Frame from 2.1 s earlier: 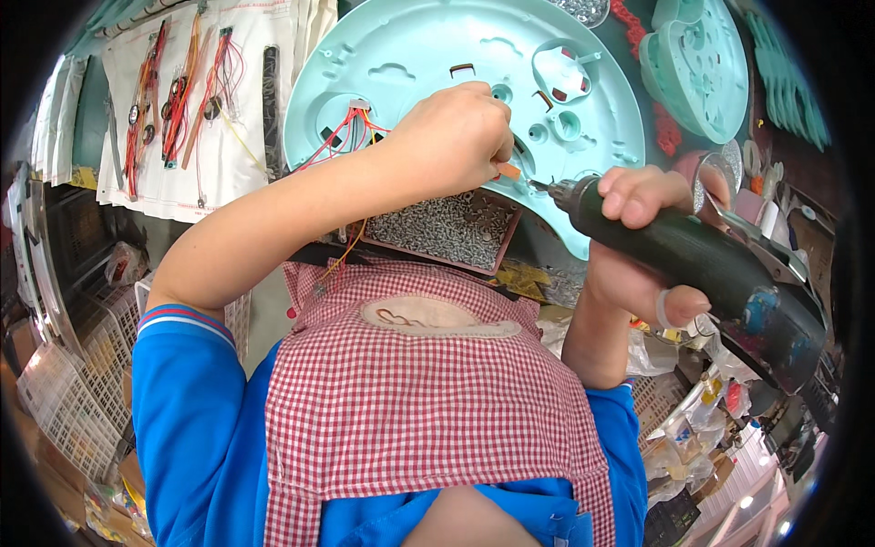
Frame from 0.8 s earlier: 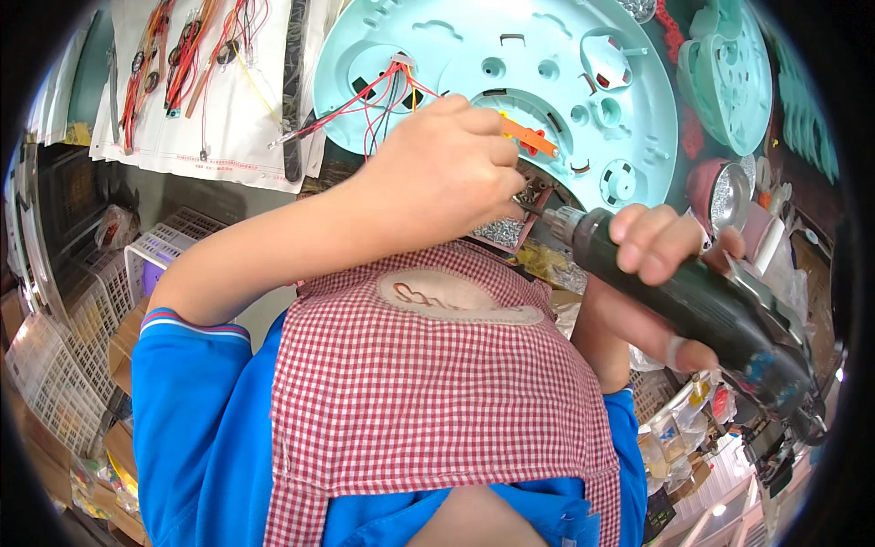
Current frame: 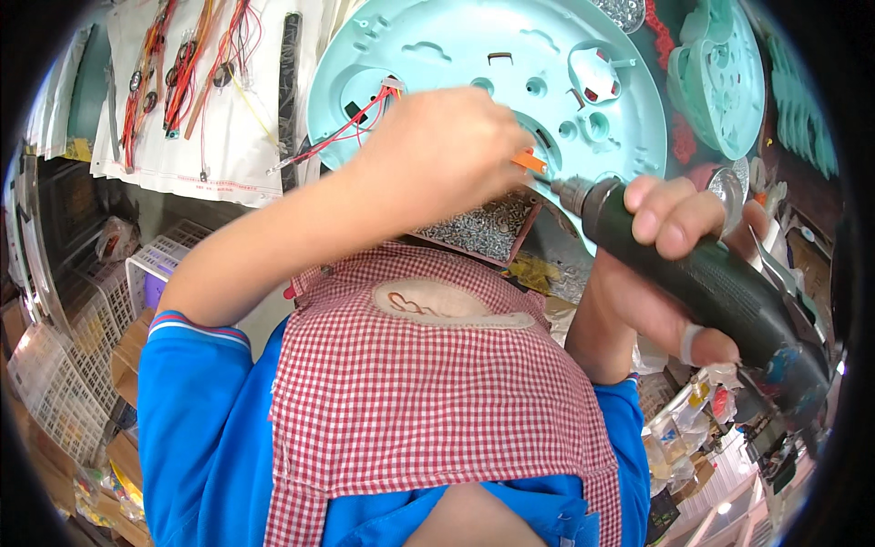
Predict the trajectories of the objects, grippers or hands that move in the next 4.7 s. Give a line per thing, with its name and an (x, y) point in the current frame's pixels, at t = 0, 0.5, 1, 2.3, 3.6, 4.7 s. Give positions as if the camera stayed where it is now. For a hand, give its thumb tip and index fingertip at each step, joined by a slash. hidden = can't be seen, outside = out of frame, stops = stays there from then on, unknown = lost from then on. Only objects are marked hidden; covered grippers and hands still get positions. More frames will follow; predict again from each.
black electric screwdriver: (700, 280) (681, 220) (631, 273) (680, 332) (687, 195) (632, 294)
wire harness with orange circuit board and speaker: (522, 159) (514, 155) (517, 154) (504, 150) stops
left hand: (506, 177)/(500, 155) (486, 133)/(482, 130) (490, 153)/(493, 143) (468, 210)/(485, 185) (450, 181)/(462, 125) (462, 153)/(479, 159)
right hand: (715, 406)/(768, 205) (659, 334)/(670, 95) (620, 345)/(620, 183) (683, 464)/(769, 284) (717, 377)/(730, 81) (626, 377)/(652, 210)

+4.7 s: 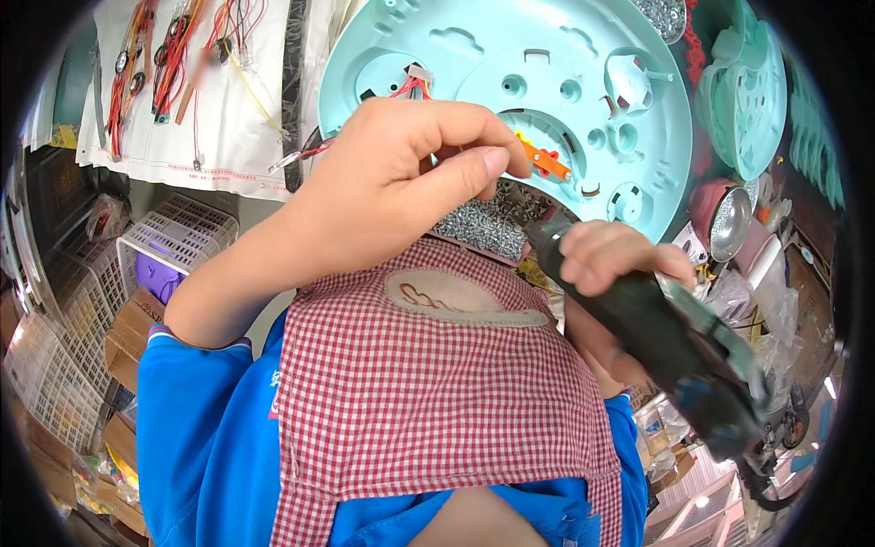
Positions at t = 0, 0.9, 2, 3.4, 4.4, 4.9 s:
black electric screwdriver: (649, 328) (682, 357) (721, 293) (770, 252) (802, 121) (781, 230)
wire harness with orange circuit board and speaker: (537, 157) (537, 157) (537, 157) (567, 163) (511, 175) (532, 152)
left hand: (494, 163)/(508, 167) (482, 228)/(486, 221) (489, 182)/(493, 130) (613, 143)/(600, 123) (565, 176)/(586, 167) (602, 133)/(617, 127)
right hand: (632, 401)/(681, 251) (674, 462)/(760, 300) (700, 431)/(787, 202) (783, 322)/(807, 228) unknown

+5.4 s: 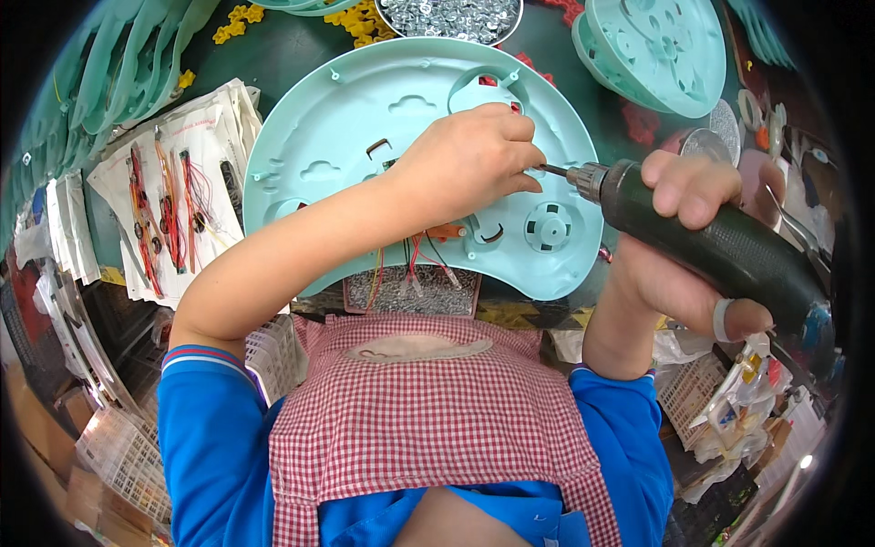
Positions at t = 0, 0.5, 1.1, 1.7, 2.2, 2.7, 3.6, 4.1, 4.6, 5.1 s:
black electric screwdriver: (711, 246) (711, 278) (698, 298) (691, 256) (691, 232) (693, 294) (670, 310) (656, 242) (737, 313) (702, 247)
wire harness with orange circuit board and speaker: (432, 232) (437, 236) (426, 253) (439, 235) (440, 234) (430, 240) (430, 240) (430, 240) (430, 240) (412, 230)
left hand: (528, 181)/(538, 160) (511, 193)/(519, 177) (512, 212)/(513, 193) (497, 176)/(500, 161) (501, 175)/(504, 163) (514, 179)/(513, 167) (482, 201)/(496, 182) (448, 173)/(454, 163) (388, 239)/(372, 218) (369, 268)/(362, 242)
right hand: (748, 385)/(779, 167) (722, 412)/(759, 172) (715, 438)/(776, 216) (703, 381)/(719, 146) (709, 370)/(721, 122) (713, 424)/(766, 199) (699, 453)/(765, 212) (663, 377)/(646, 77) (760, 400)/(782, 265) (497, 251)/(458, 240)

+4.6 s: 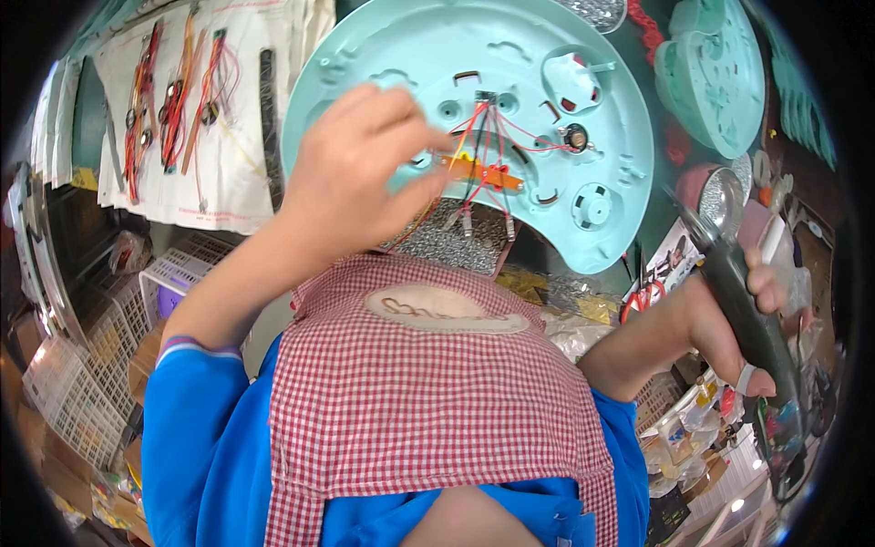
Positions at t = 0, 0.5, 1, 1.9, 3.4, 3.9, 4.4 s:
black electric screwdriver: (745, 315) (732, 254) stops
wire harness with orange circuit board and speaker: (485, 172) (471, 170) (491, 181) (486, 165) (489, 168) (508, 173) (492, 167)
left hand: (451, 171)/(447, 141) (407, 201)/(416, 167) (542, 135)/(540, 147) (437, 148)/(427, 120) (468, 206)/(458, 107) (490, 202)/(501, 107) (462, 202)/(453, 114)
right hand: (753, 394)/(783, 286) (553, 212)/(528, 189) (567, 108)/(567, 75) (499, 121)/(480, 105) (545, 113)/(530, 92) (565, 130)/(548, 110) (569, 155)/(551, 130)

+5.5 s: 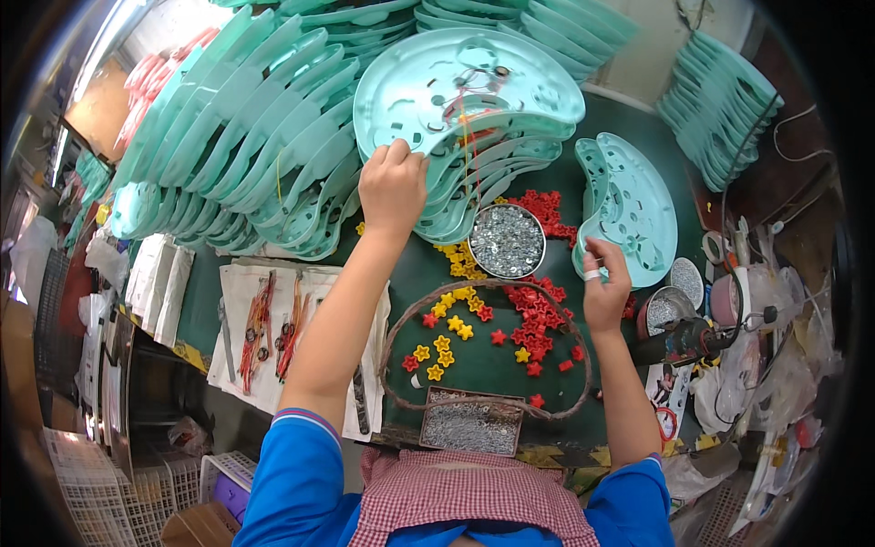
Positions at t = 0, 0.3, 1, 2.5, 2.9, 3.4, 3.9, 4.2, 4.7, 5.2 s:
teal plastic toy tray: (468, 85) (476, 90) (419, 140) hidden hidden hidden hidden hidden hidden hidden
teal plastic toy tray: (632, 205) (629, 208) (476, 338) (485, 342) stops
wire harness with orange circuit board and speaker: (472, 126) (473, 108) hidden hidden hidden hidden hidden hidden hidden hidden
red plastic star button: hidden hidden hidden hidden (483, 370) (501, 384) stops
left hand: (425, 166)/(420, 157) (437, 161)/(431, 147) (425, 264)/(438, 246) (464, 379)/(481, 379) (464, 382)/(476, 379) (466, 384)/(478, 382) (474, 382)/(485, 376) (471, 382)/(478, 371) (478, 381)/(482, 371) (479, 374)/(484, 368)
right hand: (587, 257)/(590, 239) (596, 262)/(598, 241) (586, 422)/(570, 406) (516, 364)/(501, 359) (500, 367)/(490, 364) (516, 383)/(504, 380) (502, 425)/(498, 417) (512, 408)/(497, 399) (514, 381)/(514, 372) (517, 379)/(514, 373)

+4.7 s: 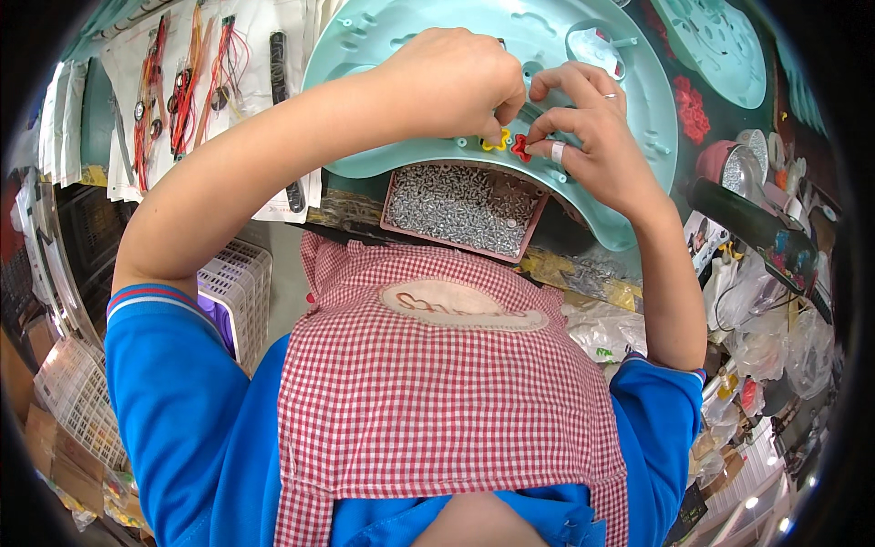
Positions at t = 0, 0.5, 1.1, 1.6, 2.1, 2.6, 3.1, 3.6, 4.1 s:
black electric screwdriver: (755, 228) (755, 228) (755, 228) (755, 228) (755, 228) (755, 228) (758, 224) (707, 319) (681, 316)
left hand: (484, 133)/(493, 118) (486, 123)/(494, 115) (510, 124)/(512, 108) (220, 98)/(210, 86) (200, 139)/(193, 134) (202, 142)/(195, 134) (413, 171)/(444, 122) (480, 234)/(539, 208) (467, 239)/(506, 215)
right hand: (542, 148)/(546, 136) (545, 147)/(545, 136) (548, 208)/(542, 192) (524, 242)/(512, 227) (522, 132)/(518, 122) (519, 130)/(516, 122) (765, 242)/(766, 195) (705, 429)/(749, 217) (665, 456)/(730, 194)

